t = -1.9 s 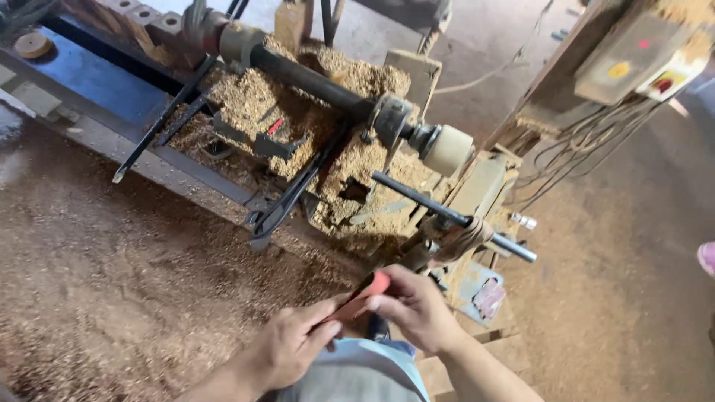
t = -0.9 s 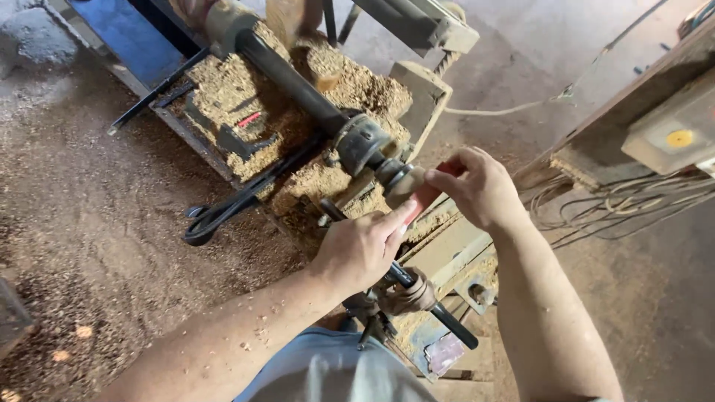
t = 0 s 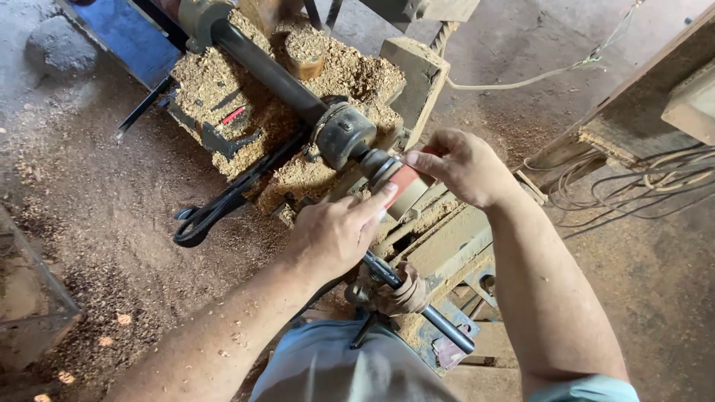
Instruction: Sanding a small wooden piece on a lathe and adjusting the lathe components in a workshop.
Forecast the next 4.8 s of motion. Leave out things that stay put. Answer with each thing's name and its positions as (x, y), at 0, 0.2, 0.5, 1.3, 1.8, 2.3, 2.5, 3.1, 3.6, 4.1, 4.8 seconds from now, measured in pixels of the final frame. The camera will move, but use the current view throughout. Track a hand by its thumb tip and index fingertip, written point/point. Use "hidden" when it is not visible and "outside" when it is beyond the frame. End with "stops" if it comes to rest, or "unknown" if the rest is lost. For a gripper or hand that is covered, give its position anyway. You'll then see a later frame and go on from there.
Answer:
red sandpaper strip: (401, 182) (414, 192) (418, 191) (397, 178) (400, 191) (381, 177) (382, 181) (381, 177) (390, 183) (388, 184) (394, 208)
left hand: (375, 214)/(395, 179) (389, 220)/(409, 191) (391, 220)/(411, 194) (375, 207)/(392, 176) (382, 224)/(389, 191) (363, 212)/(371, 188) (368, 215)/(370, 189) (360, 205)/(372, 190) (368, 211)/(378, 193) (370, 215)/(375, 190) (376, 231)/(385, 202)
right hand: (405, 158)/(422, 171) (420, 172)/(440, 178) (424, 172)/(443, 178) (405, 154)/(420, 165) (410, 170)/(431, 176) (386, 153)/(410, 162) (390, 158)/(414, 166) (382, 158)/(399, 167) (394, 164)/(412, 176) (395, 161)/(413, 173) (411, 180)/(429, 178)

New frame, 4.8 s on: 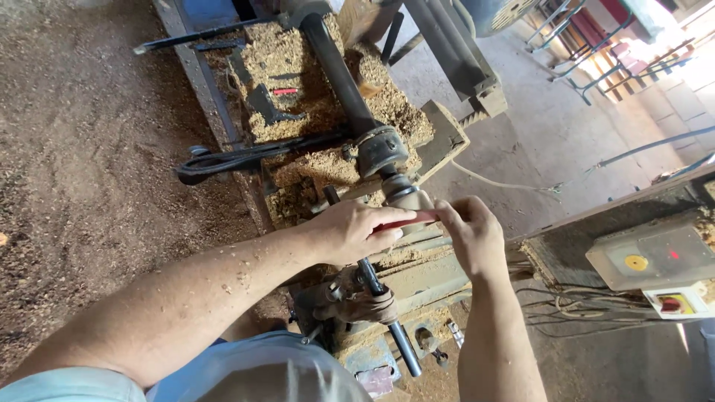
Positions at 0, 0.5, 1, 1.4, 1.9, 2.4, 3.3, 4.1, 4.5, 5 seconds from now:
red sandpaper strip: (411, 220) (421, 221) (413, 208) (403, 197) (405, 193) (432, 228) (428, 228) (434, 227) (444, 218) (420, 189)
left hand: (398, 229)/(409, 211) (391, 227)/(411, 206) (388, 226)/(399, 216) (383, 212)/(392, 201) (387, 207)/(393, 200) (406, 246)/(436, 221) (400, 250)/(421, 242) (410, 246)/(430, 240) (417, 235)/(434, 228) (402, 205)/(408, 194)
right hand: (434, 204)/(441, 211) (443, 209)/(445, 215) (417, 197)/(423, 203) (412, 185)/(420, 191) (415, 185)/(420, 193) (440, 223)/(451, 223) (434, 226)/(440, 224) (439, 225)/(445, 224) (451, 212)/(457, 217) (425, 181)/(426, 187)

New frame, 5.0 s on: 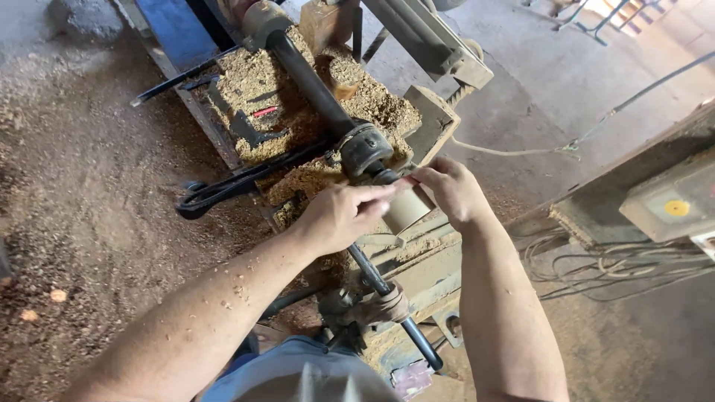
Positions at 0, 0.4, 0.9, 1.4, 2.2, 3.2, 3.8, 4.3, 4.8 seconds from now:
red sandpaper strip: (402, 184) (401, 188) (399, 193) (411, 205) (437, 261) (427, 249) (417, 233) (420, 228) (415, 234)
left hand: (383, 205)/(389, 192) (383, 201)/(387, 192) (383, 210)/(389, 196) (386, 229)/(399, 215) (421, 285)/(441, 262) (379, 356)/(399, 350) (375, 363)/(398, 349) (379, 375)/(404, 362) (369, 368)/(395, 354)
right hand: (408, 174)/(412, 179) (415, 172)/(418, 181) (412, 176)/(416, 185) (424, 190)/(428, 194) (480, 246)/(475, 254) (431, 271)/(426, 234) (418, 253)/(408, 231) (429, 261)/(417, 243) (409, 258)/(403, 241)

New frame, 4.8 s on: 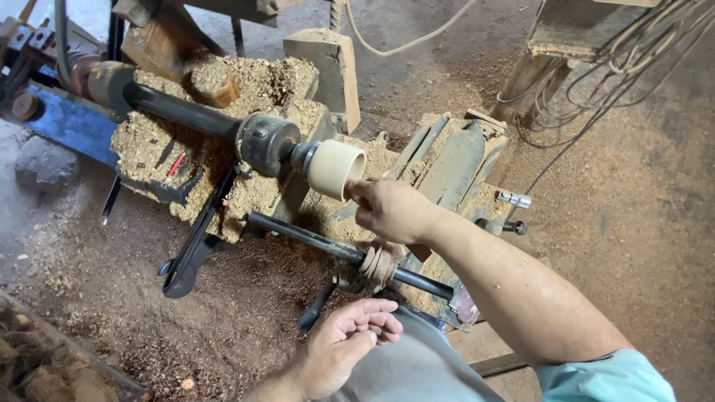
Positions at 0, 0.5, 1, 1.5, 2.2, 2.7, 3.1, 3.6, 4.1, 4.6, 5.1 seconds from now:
red sandpaper strip: (354, 186) (356, 182) (338, 181) (327, 189) (323, 196) (340, 202) (371, 188) (444, 248) (400, 285) stops
purple sandpaper piece: (465, 306) (465, 306) (465, 306) (465, 306) (465, 306) (465, 306) (465, 306) (465, 306) (459, 300) (476, 295) (441, 243)
left hand: (375, 335)/(394, 308) (379, 334)/(406, 309) (364, 336)/(389, 310) (356, 341)/(382, 317) (358, 346)/(387, 325) (372, 355)/(401, 332) (374, 364)/(403, 346) (307, 367)/(337, 348) (279, 369)/(305, 351) (308, 353)/(337, 342) (317, 320)/(341, 277)
right hand: (360, 213)/(351, 199) (376, 206)/(366, 203) (370, 204)/(368, 197) (368, 207)/(358, 185) (360, 205)/(357, 193) (351, 208)/(343, 198) (392, 205)/(377, 169) (454, 264)/(466, 231) (464, 279)/(485, 260) (478, 299)/(483, 299) (460, 232)/(448, 232)

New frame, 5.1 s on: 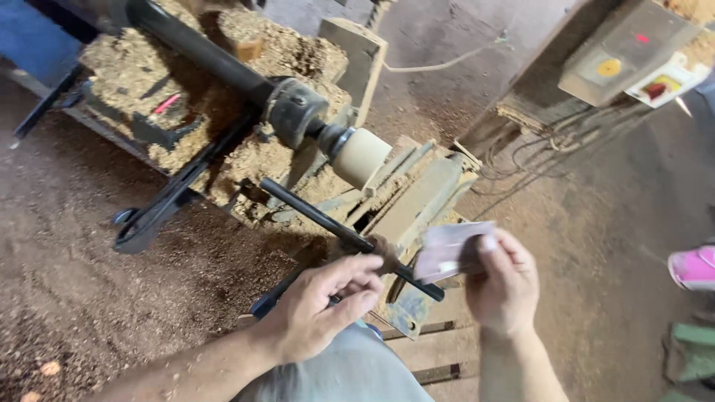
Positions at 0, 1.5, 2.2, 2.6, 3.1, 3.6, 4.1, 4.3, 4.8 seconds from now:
purple sandpaper piece: (452, 250) (366, 155) (365, 150) (366, 148) (358, 151) (354, 148) (359, 150) (363, 148) (371, 152)
left hand: (370, 297)/(382, 261) (352, 194)/(369, 169) (355, 190)/(370, 162) (353, 188)/(370, 159) (350, 189)/(362, 158) (340, 189)/(358, 159) (345, 188)/(362, 157) (351, 190)/(368, 156) (358, 194)/(376, 162)
right hand: (485, 242)/(471, 241) (352, 241)/(364, 182) (349, 243)/(358, 178) (349, 245)/(359, 179) (347, 248)/(354, 183) stops

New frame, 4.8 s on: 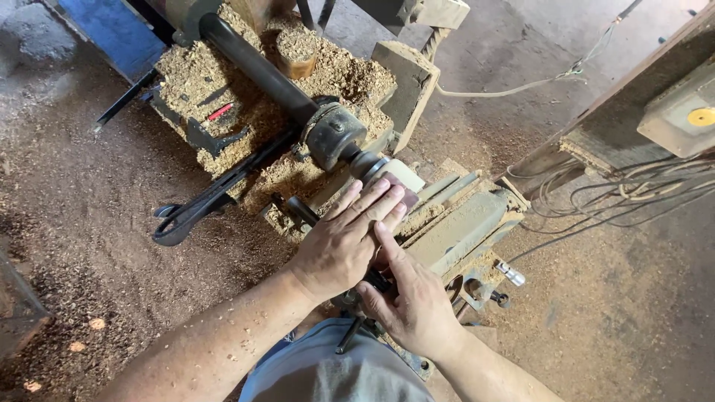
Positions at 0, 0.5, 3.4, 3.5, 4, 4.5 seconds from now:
purple sandpaper piece: (400, 193) (382, 195) hidden hidden (398, 166) (398, 197)
left hand: (379, 235)/(404, 204) (364, 238)/(389, 202) unknown

